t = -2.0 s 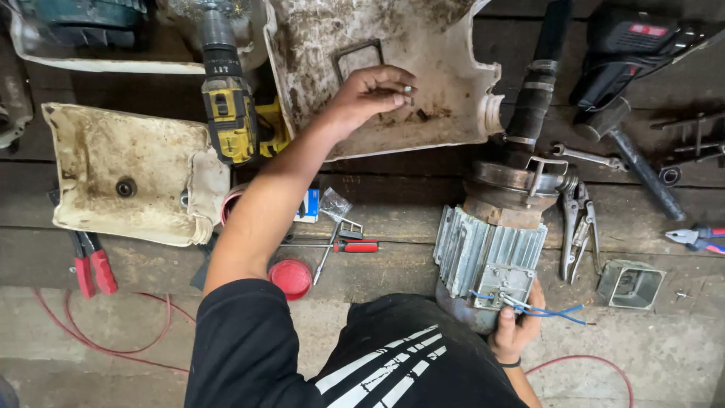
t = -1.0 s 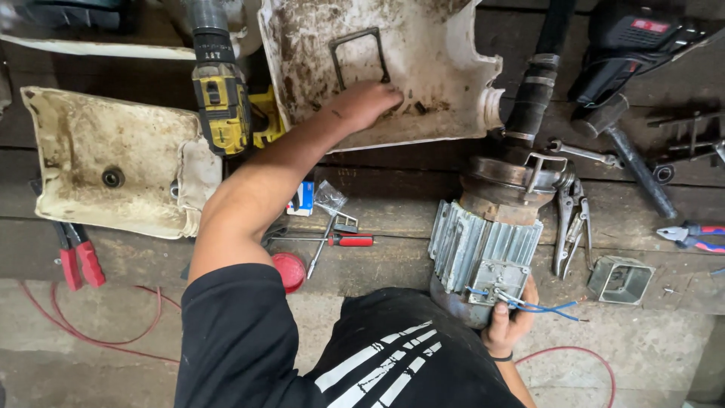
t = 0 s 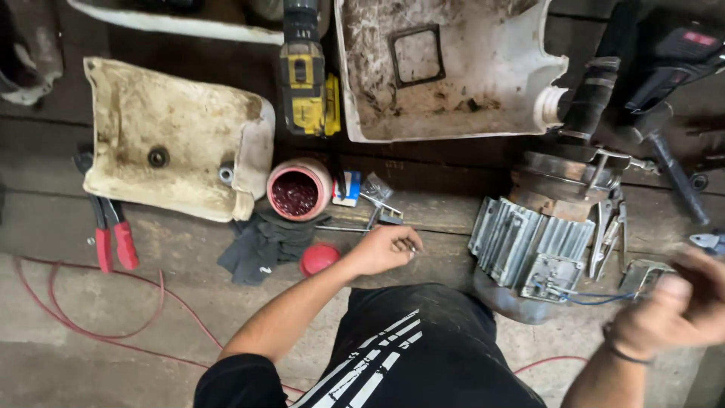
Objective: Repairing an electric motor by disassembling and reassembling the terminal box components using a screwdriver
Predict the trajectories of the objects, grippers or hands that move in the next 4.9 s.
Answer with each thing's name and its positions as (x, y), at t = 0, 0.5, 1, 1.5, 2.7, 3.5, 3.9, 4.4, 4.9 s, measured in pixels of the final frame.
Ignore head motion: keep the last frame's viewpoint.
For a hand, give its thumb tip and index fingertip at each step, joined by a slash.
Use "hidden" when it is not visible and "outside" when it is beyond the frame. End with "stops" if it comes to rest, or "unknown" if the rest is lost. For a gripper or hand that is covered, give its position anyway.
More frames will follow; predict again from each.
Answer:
small metal nuts: (410, 247) (408, 241) (470, 332) (547, 370) (522, 325) (521, 317) stops
small terminal nut: hidden (412, 242) (485, 342) (553, 376) (568, 287) (566, 285) (563, 282) (558, 277) (556, 280)
left hand: (410, 256)/(421, 250) (415, 251)/(413, 233) (465, 342)/(460, 326) (550, 377)/(550, 363) (524, 329)/(531, 322) stops
right hand: (677, 277)/(680, 257) (417, 262)/(418, 250) (497, 360)/(496, 343) (551, 382)/(549, 375) (568, 290)/(570, 284) (565, 288)/(565, 282) (563, 281)/(567, 275) (556, 271)/(577, 290) (561, 277)/(572, 278)

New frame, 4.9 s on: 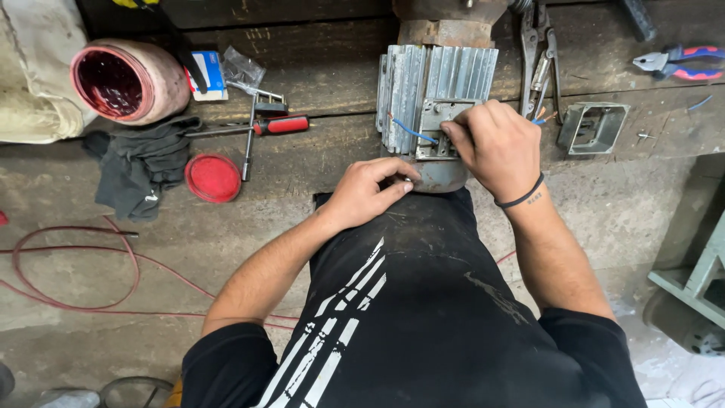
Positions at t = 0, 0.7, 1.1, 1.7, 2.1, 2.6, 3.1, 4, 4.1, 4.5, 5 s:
small metal nuts: (407, 179) (409, 177) (411, 176) (408, 179) (396, 190) hidden hidden hidden hidden hidden hidden
left hand: (411, 187)/(419, 176) (412, 185)/(420, 173) (413, 182)/(422, 172) (411, 184)/(421, 171) (395, 191)/(405, 179) (310, 104)/(312, 90) outside outside outside outside outside
right hand: (450, 121)/(464, 120) (448, 125)/(466, 118) (462, 119)/(459, 111) (451, 141)/(450, 131) (399, 198)/(399, 190) (409, 175)/(412, 167) (401, 156)/(410, 157) (398, 148)/(406, 149) stops

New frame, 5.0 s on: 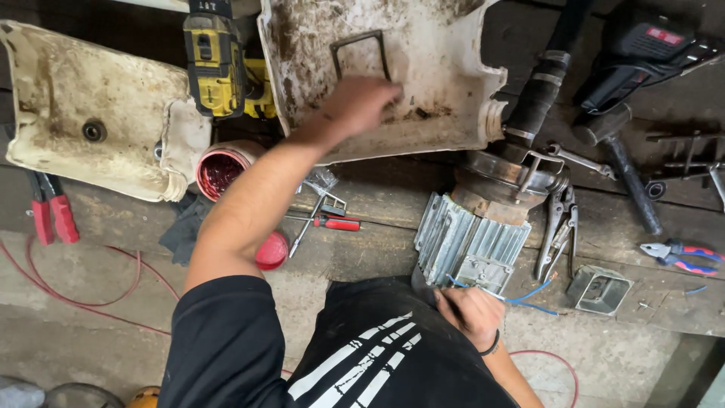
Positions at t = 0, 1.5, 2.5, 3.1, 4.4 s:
left hand: (384, 106)/(401, 97) (452, 109)/(439, 98) (420, 275)/(429, 276) (422, 289)/(427, 288) (327, 101)/(339, 107)
right hand: (438, 292)/(444, 293) (441, 293)/(448, 295) (424, 300)/(425, 293) (423, 297)/(422, 288) (438, 305)/(439, 298)

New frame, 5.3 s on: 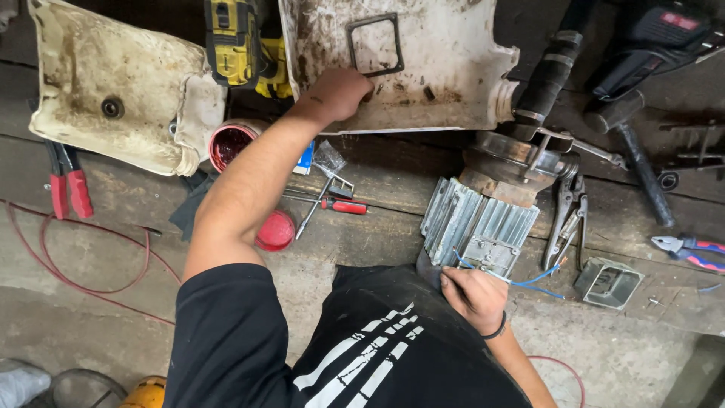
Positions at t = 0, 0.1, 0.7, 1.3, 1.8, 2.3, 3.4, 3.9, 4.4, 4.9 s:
thin wire scrap: hidden hidden hidden hidden hidden hidden (394, 301) (326, 308) (337, 281) (347, 254)
left hand: (354, 97)/(358, 103) (352, 96)/(358, 106) (364, 94)/(360, 106) (361, 96)/(376, 94) (377, 92)/(372, 102) (371, 85)/(374, 73) (376, 289)/(378, 274) (322, 314)/(330, 300) (304, 319)/(318, 313) (328, 306)/(337, 301)
right hand: (443, 277)/(446, 270) (443, 277)/(445, 270) (444, 277)/(445, 270) (445, 275)/(446, 268) (445, 276)/(446, 269) (444, 274)/(444, 267) (406, 318)/(404, 315) (367, 293)/(371, 274) (415, 286)/(418, 282) (431, 273)/(436, 281)

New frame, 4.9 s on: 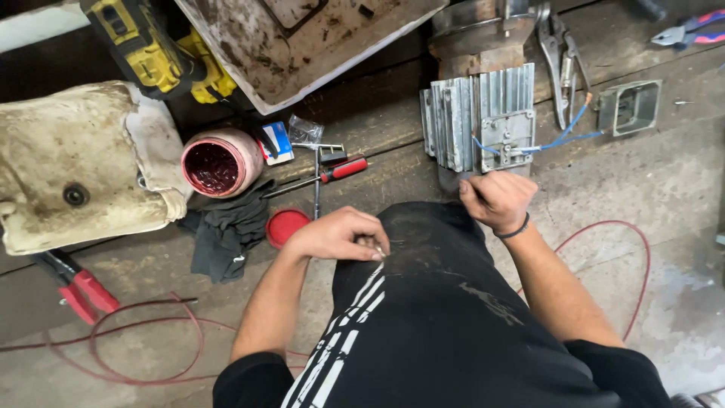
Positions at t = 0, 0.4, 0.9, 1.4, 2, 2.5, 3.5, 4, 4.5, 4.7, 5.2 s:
large white cut-open plastic jug tray: (300, 43) (300, 43) (322, 2) outside (307, 12) (319, 45) (313, 54) stops
thin wire scrap: (374, 203) (371, 177) hidden hidden hidden hidden hidden hidden hidden hidden hidden
left hand: (383, 259)/(388, 251) (327, 98)/(328, 86) (323, 86)/(323, 79) (269, 39)/(266, 34) (249, 44)/(244, 37) (266, 96)/(264, 97) (271, 116)/(271, 118) (277, 74)/(276, 63) (264, 92)/(247, 83) (282, 90)/(275, 88) (261, 76)/(249, 61)

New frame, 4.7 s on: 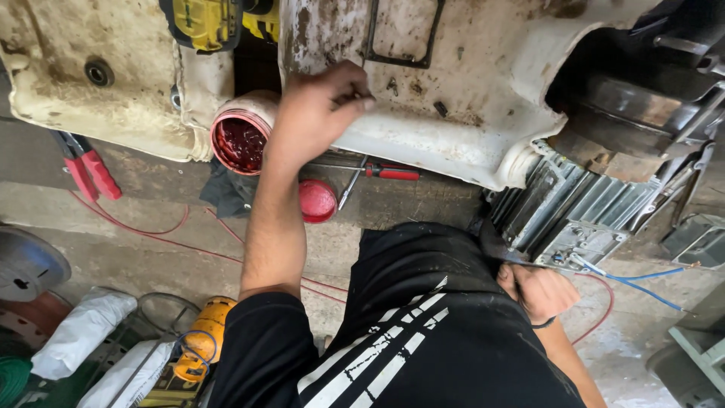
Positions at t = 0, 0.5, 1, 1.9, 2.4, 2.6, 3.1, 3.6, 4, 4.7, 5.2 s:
large white cut-open plastic jug tray: (431, 74) (431, 74) (431, 74) (431, 74) (431, 74) (431, 74) (431, 74) (431, 74) (431, 74) (420, 87) (427, 56)
left hand: (373, 99)/(366, 90) (359, 83)/(353, 61) (399, 118)/(402, 109) (372, 90)/(380, 63) (407, 44)/(414, 54) (410, 49)/(418, 41) (382, 75)/(380, 89) (338, 74)/(339, 71) (349, 79)/(344, 79) (327, 61)/(320, 46) (358, 63)/(350, 49)

